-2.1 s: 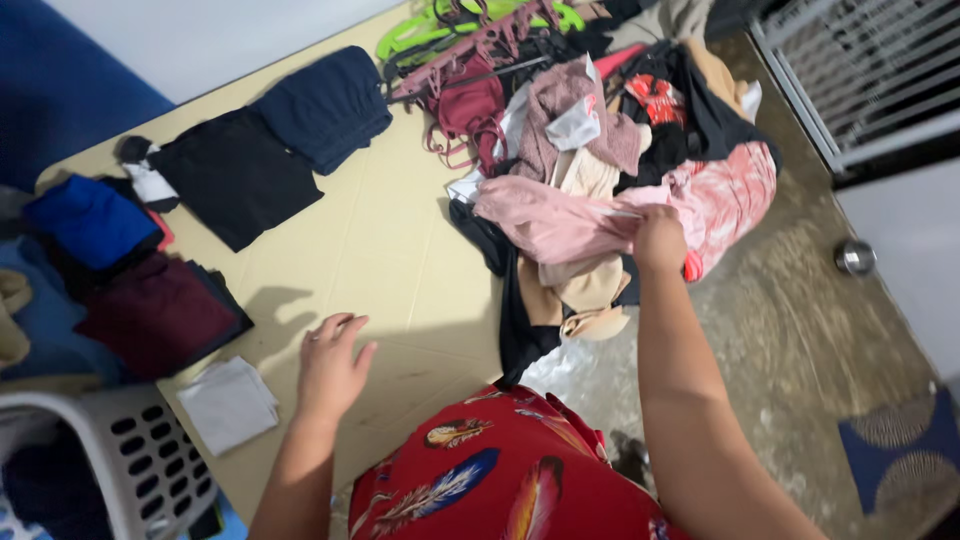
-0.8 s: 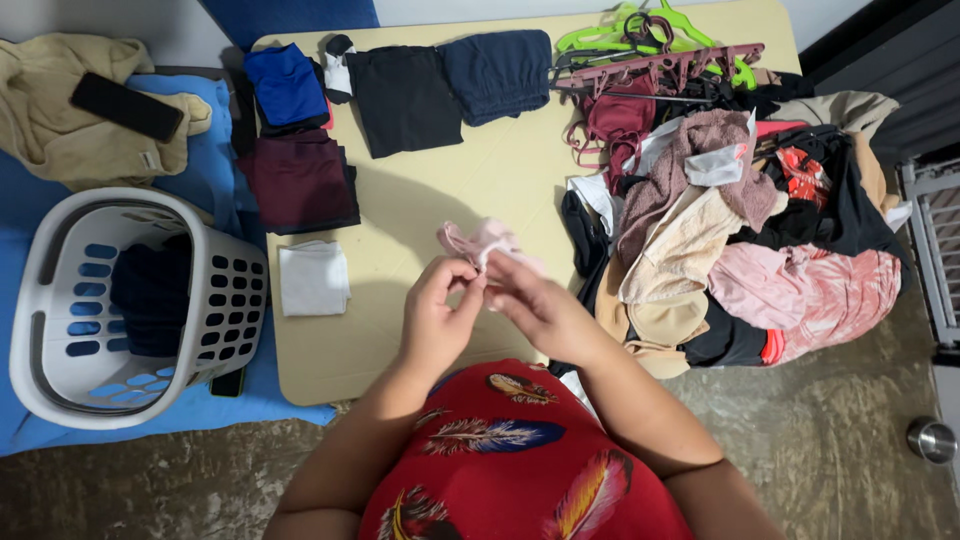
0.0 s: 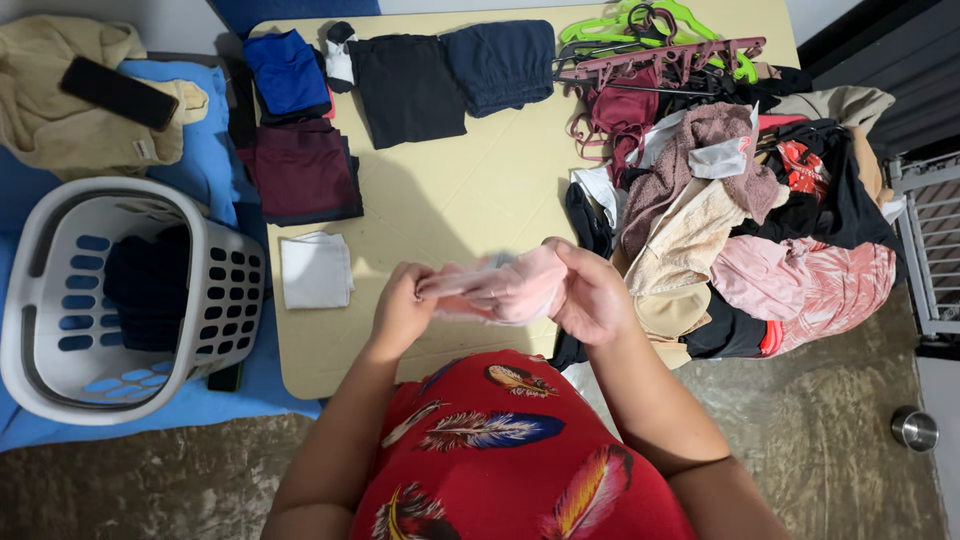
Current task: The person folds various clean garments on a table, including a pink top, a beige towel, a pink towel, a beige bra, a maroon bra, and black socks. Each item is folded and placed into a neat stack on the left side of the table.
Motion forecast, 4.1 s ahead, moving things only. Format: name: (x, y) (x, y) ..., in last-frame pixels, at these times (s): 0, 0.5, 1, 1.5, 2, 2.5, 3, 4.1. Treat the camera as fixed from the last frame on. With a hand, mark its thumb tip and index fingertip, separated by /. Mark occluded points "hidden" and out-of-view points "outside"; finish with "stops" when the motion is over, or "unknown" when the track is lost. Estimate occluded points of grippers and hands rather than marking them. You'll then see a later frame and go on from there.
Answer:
pink underwear: (499, 288) (450, 299) (495, 298) (538, 296) (480, 289) (542, 329) (477, 245) (461, 265)
left hand: (435, 287)/(430, 276) (367, 261)/(369, 249) (394, 324)/(393, 302) (470, 354)/(480, 345) (455, 256)/(537, 280) (471, 319)/(480, 306) (381, 260)/(379, 247) (388, 334)/(390, 325)
right hand: (568, 245)/(546, 255) (567, 338)/(561, 323) (582, 329)/(564, 291) (591, 255)/(595, 245) (535, 319)/(499, 304) (602, 303)/(603, 321) (587, 288)/(586, 275) (558, 321)/(549, 310)

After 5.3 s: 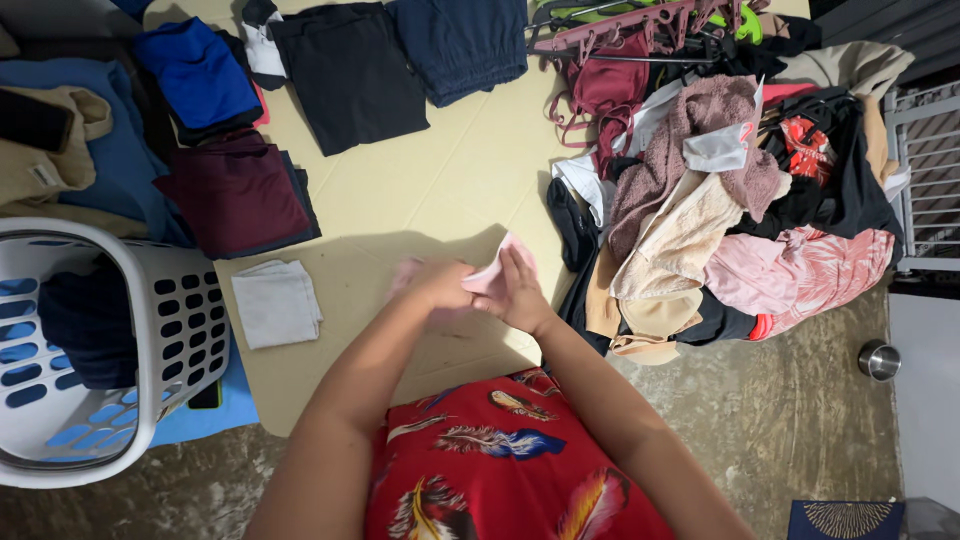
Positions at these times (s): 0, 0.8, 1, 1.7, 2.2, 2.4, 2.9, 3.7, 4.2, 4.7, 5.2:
pink underwear: (487, 279) (404, 263) (380, 264) (293, 68) (237, 74) stops
beige towel: (679, 237) (679, 237) (679, 237) (679, 237) (679, 237) (759, 236) (831, 292) (478, 323) (459, 275) (442, 285) (447, 289)
left hand: (472, 301)/(469, 282) (408, 282)/(379, 246) (373, 252)/(372, 227) (314, 103)/(285, 57) (437, 264)/(416, 224) (452, 295)/(434, 265) (581, 314)/(576, 268) (383, 275)/(380, 255) (372, 332)/(378, 326) (367, 289)/(358, 291) (399, 305)/(371, 297)
right hand: (478, 304)/(507, 246) (438, 254)/(417, 248) (416, 241)/(400, 231) (555, 315)/(550, 306) (676, 271)/(700, 250) (702, 271)/(713, 253) (749, 260)/(744, 252) (604, 226)/(601, 215) (591, 298)/(589, 295) (530, 253)/(533, 243) (504, 272)/(518, 255)

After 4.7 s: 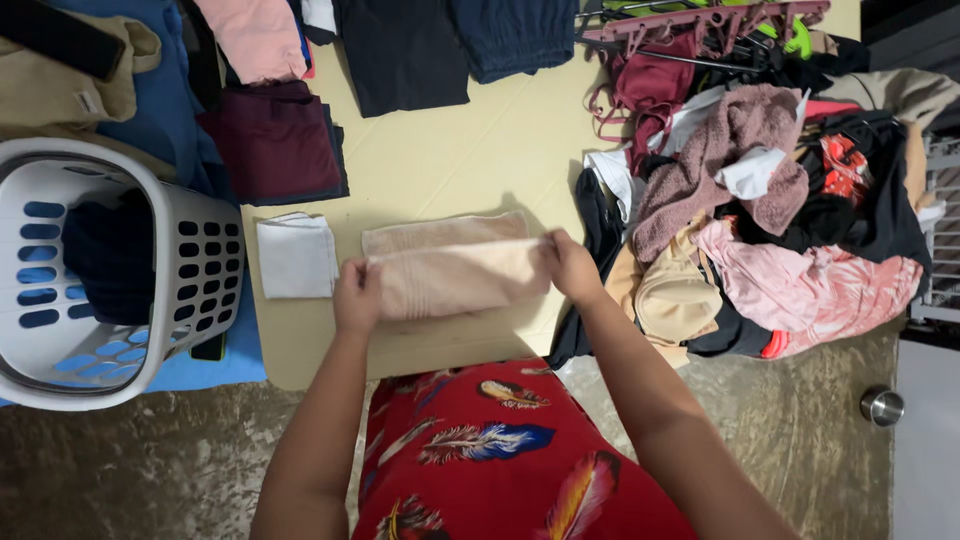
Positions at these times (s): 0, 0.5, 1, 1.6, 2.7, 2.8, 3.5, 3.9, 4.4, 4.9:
beige towel: (454, 267) (458, 275) (465, 257) (380, 273) (375, 271) (380, 274) (342, 282) stops
pale pink underwear: (759, 279) (759, 279) (759, 279) (759, 279) (759, 279) (759, 279) (800, 279) (636, 287) (438, 273) (480, 319)
black sock: hidden hidden hidden hidden hidden hidden hidden (548, 238) (545, 239) (633, 203)
left hand: (378, 266)/(370, 267) (407, 287)/(381, 276) (457, 269)/(460, 250) (369, 274)/(361, 259) (396, 292)/(363, 256) (406, 288)/(369, 254) (648, 335)/(649, 290) (531, 267)/(550, 261) (427, 279)/(458, 241) (387, 289)/(428, 249)
right hand: (543, 249)/(548, 240) (515, 267)/(531, 252) (482, 275)/(484, 252) (424, 268)/(428, 243) (705, 276)/(722, 259) (729, 280)/(754, 260) (894, 279)/(878, 265) (735, 247)/(736, 244) (553, 245)/(552, 227) (654, 206)/(657, 197)

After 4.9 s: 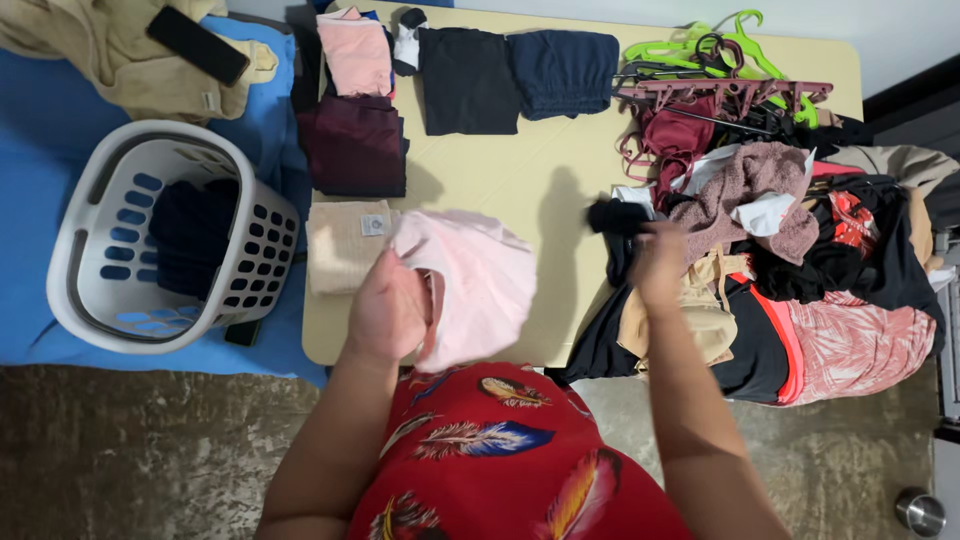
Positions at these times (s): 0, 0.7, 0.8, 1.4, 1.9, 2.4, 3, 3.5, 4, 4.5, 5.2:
pale pink underwear: (468, 285) (566, 293) (567, 284) (539, 280) (541, 298) (547, 274) (555, 286) (562, 256) (550, 259) (508, 340) (512, 275)
black sock: (617, 218) (662, 237) stops
left hand: (392, 242)/(432, 218) (570, 357)/(567, 275) (575, 352)/(585, 306) (546, 307)/(548, 298) (499, 298)/(505, 272) (451, 265)/(440, 255) (426, 276)/(448, 275) (414, 250)/(436, 224) (423, 253)/(451, 245) (391, 308)/(388, 295) (404, 305)/(403, 298)
right hand: (639, 239)/(643, 231) (616, 275)/(579, 272) (612, 285)/(575, 278) (581, 311)/(598, 284) (606, 293)/(618, 288) (650, 280)/(665, 273) (706, 314)/(687, 307) (711, 291)/(711, 251) (692, 298)/(694, 282) (638, 356)/(656, 340) (609, 334)/(612, 327)

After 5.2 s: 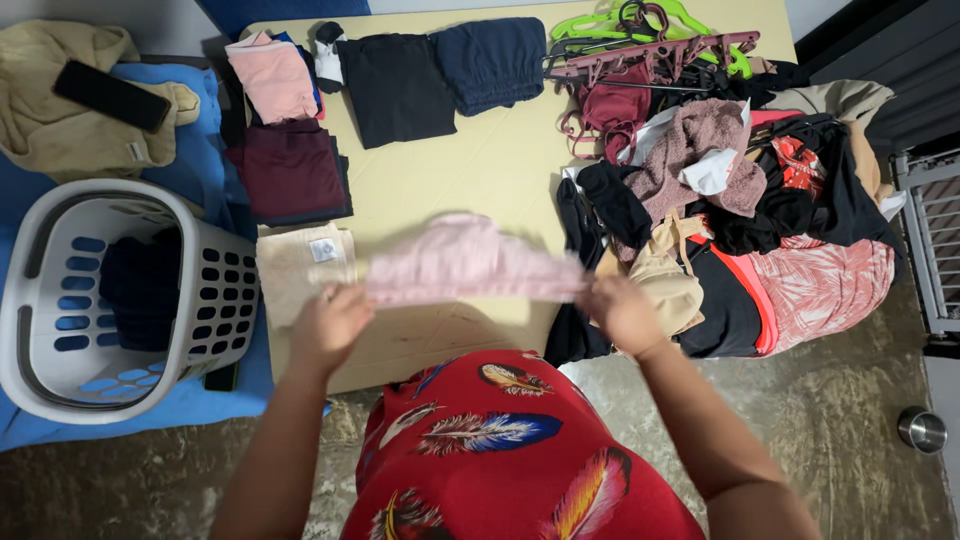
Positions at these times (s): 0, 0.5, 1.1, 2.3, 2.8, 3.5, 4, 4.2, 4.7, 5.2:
pale pink underwear: (473, 262) (466, 284) (466, 281) (295, 134) (306, 80) stops
black sock: (615, 202) (615, 202) (615, 202) (615, 202) (615, 202) (632, 220) (586, 292) (519, 317) (573, 303) (591, 274)
white sock with red print: (708, 171) (708, 171) (708, 171) (708, 171) (708, 171) (708, 171) (708, 171) (708, 171) (705, 205) (612, 290)
left hand: (372, 311)/(370, 305) (386, 295)/(379, 297) (462, 293)/(452, 265) (295, 145)/(294, 137) (337, 115)/(304, 74) (462, 263)/(448, 226) (541, 321)/(537, 322) (506, 311)/(506, 310) (569, 310)/(547, 302) (576, 291)/(572, 279)
right hand: (581, 303)/(583, 295) (550, 283)/(561, 287) (496, 312)/(523, 278) (515, 272)/(514, 265) (511, 326)/(510, 319) (630, 265)/(642, 261) (632, 244)/(643, 242) (669, 264)/(680, 258) (679, 241)/(682, 220) (618, 319)/(622, 284)

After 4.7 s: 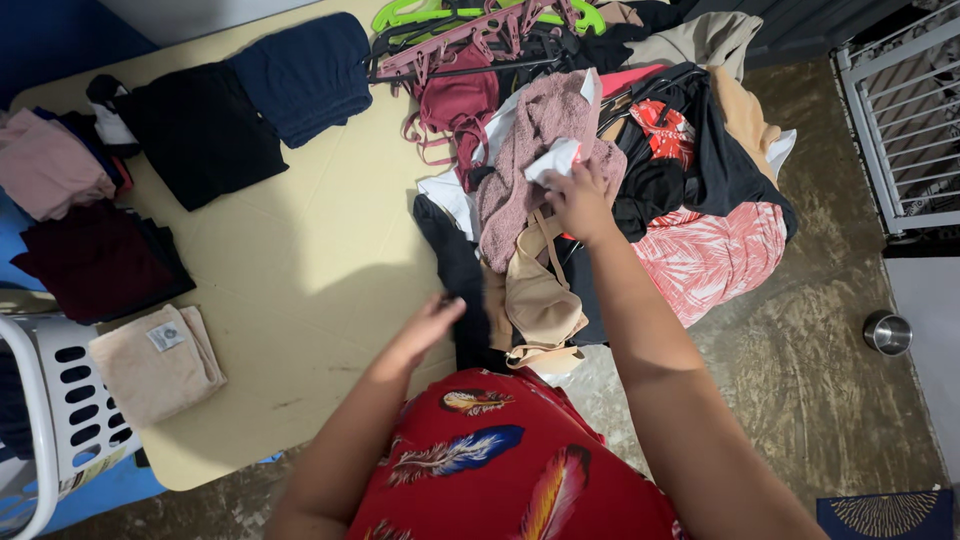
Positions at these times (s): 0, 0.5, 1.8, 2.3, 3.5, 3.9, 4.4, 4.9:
black sock: (465, 293) (466, 263) hidden hidden hidden hidden hidden hidden
white sock with red print: (554, 162) (454, 297) hidden (464, 278) stops
beige bra: (542, 297) (542, 297) (439, 277) (339, 327) (344, 305) (351, 357) (374, 284) (363, 278)
left hand: (460, 302)/(446, 294) (452, 287)/(451, 272) (426, 334)/(438, 309) (287, 315)/(334, 285) (289, 324)/(282, 284) (332, 326)/(355, 310) (266, 309)/(338, 276) (271, 285)/(351, 273)
right hand: (551, 201)/(549, 177) (473, 321)/(467, 284) (485, 252)/(483, 249) (363, 313)/(361, 303) (372, 319)/(361, 311) (364, 352)/(357, 348) (387, 281)/(379, 249) (398, 298)/(366, 292)

